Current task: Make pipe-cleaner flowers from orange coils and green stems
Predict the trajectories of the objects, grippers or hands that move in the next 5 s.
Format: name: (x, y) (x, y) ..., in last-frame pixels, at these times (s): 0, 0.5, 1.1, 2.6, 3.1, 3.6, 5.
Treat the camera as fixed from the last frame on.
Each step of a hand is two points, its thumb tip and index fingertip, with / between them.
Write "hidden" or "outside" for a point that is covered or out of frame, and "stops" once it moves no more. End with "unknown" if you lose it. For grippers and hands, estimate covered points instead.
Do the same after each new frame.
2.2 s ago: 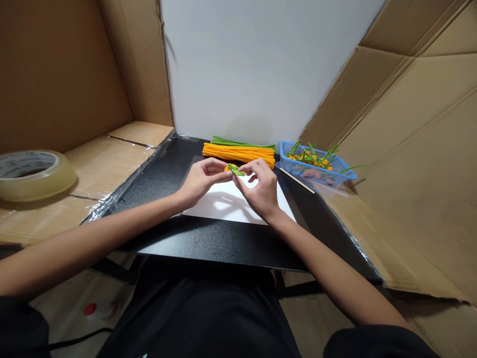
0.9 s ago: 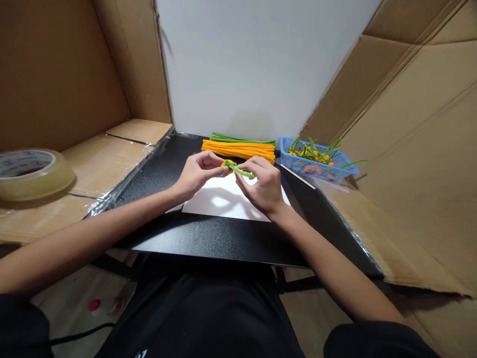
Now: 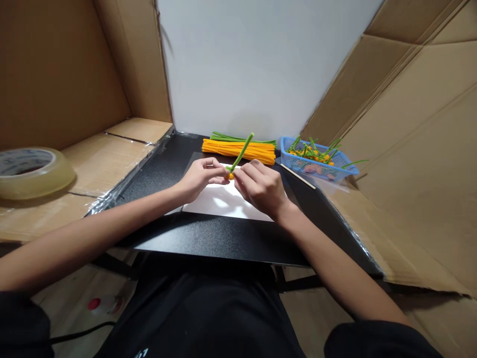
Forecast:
orange pipe-cleaner flower with green stem: (235, 166) (235, 173) (234, 167) (233, 169) (238, 171) (237, 175) (231, 176)
left hand: (232, 173)/(222, 172) (235, 177)/(222, 175) (230, 171)/(221, 172) (229, 171)/(223, 169) (233, 169)/(230, 163) (234, 175)/(228, 174) (235, 182)/(229, 173)
right hand: (235, 176)/(233, 180) (236, 180)/(235, 185) (235, 173)/(235, 173) (237, 174)/(233, 176) (236, 166)/(234, 162) (233, 170)/(230, 167) (233, 171)/(235, 172)

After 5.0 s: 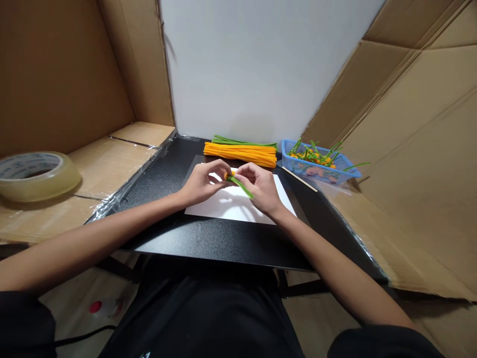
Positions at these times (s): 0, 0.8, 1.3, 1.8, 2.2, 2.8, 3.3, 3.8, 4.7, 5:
orange pipe-cleaner flower with green stem: (233, 179) (230, 168) (232, 169) (233, 172) (231, 171) (233, 169) (232, 169) (233, 174) (242, 171) (244, 169)
left hand: (237, 185)/(230, 176) (241, 178)/(236, 184) (236, 180)/(233, 165) (234, 179)/(241, 166) (235, 178)/(235, 166) (236, 177)/(235, 164) (231, 168)/(233, 160) (235, 176)/(235, 167) (243, 187)/(245, 165) (237, 179)/(237, 178)
right hand: (235, 174)/(237, 175) (240, 172)/(240, 156) (240, 171)/(236, 170) (243, 173)/(236, 174) (239, 175)/(233, 171) (237, 174)/(233, 170) (236, 172)/(234, 157) (235, 174)/(238, 170) (242, 177)/(247, 169) (243, 175)/(240, 161)

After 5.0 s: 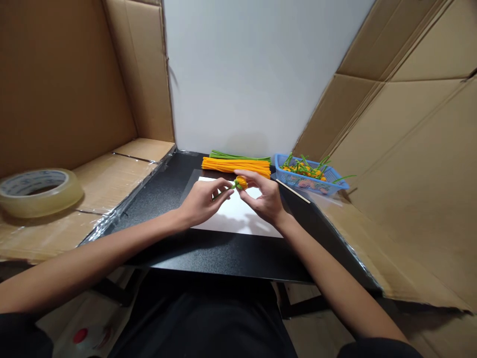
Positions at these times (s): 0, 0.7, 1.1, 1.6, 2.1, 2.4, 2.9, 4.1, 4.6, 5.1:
orange pipe-cleaner flower with green stem: (239, 184) (238, 182) (235, 187) (232, 190) (230, 189) (233, 189) (243, 173) hidden hidden hidden
left hand: (234, 193)/(233, 192) (233, 192)/(231, 195) (236, 193)/(233, 189) (232, 188)/(225, 183) (229, 184)/(221, 186) (227, 183)/(227, 182) (229, 188)/(228, 185) (222, 167)/(220, 163) (217, 168)/(224, 165) (215, 168)/(215, 162)
right hand: (239, 189)/(236, 177) (237, 187)/(235, 171) (237, 187)/(231, 178) (234, 190)/(226, 181) (228, 197)/(222, 184) (230, 193)/(228, 182) (242, 179)/(236, 178) (266, 154)/(265, 148) (238, 176)/(236, 168) (246, 174)/(249, 169)

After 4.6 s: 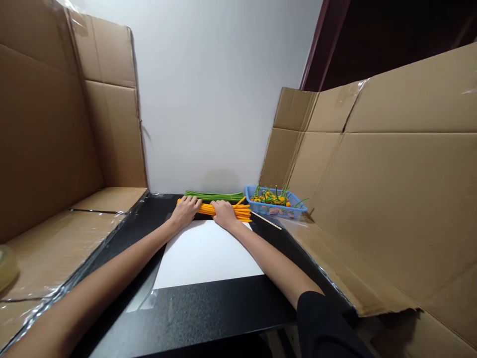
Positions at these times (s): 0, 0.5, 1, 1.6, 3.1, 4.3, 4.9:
left hand: (192, 210)/(198, 205) (190, 209)/(190, 203) (191, 211)/(191, 200) (181, 209)/(189, 205) (190, 210)/(192, 207) (189, 211)/(191, 199) (192, 209)/(198, 207)
right hand: (213, 214)/(211, 206) (221, 211)/(224, 205) (223, 206)/(226, 200) (219, 211)/(218, 210) (228, 207)/(224, 207) (226, 219)/(224, 214) (229, 220)/(226, 205)

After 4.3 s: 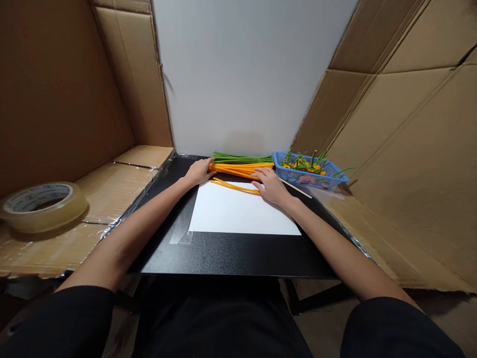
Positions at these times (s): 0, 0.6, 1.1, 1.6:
bundle of orange pipe cleaners: (240, 170) (240, 171) (236, 165) (233, 162)
left hand: (215, 172)/(217, 160) (218, 168)/(224, 168) (212, 158)/(206, 153) (204, 156)/(200, 154)
right hand: (254, 181)/(250, 177) (255, 182)/(253, 168) (250, 166)/(246, 161) (254, 171)/(253, 156)

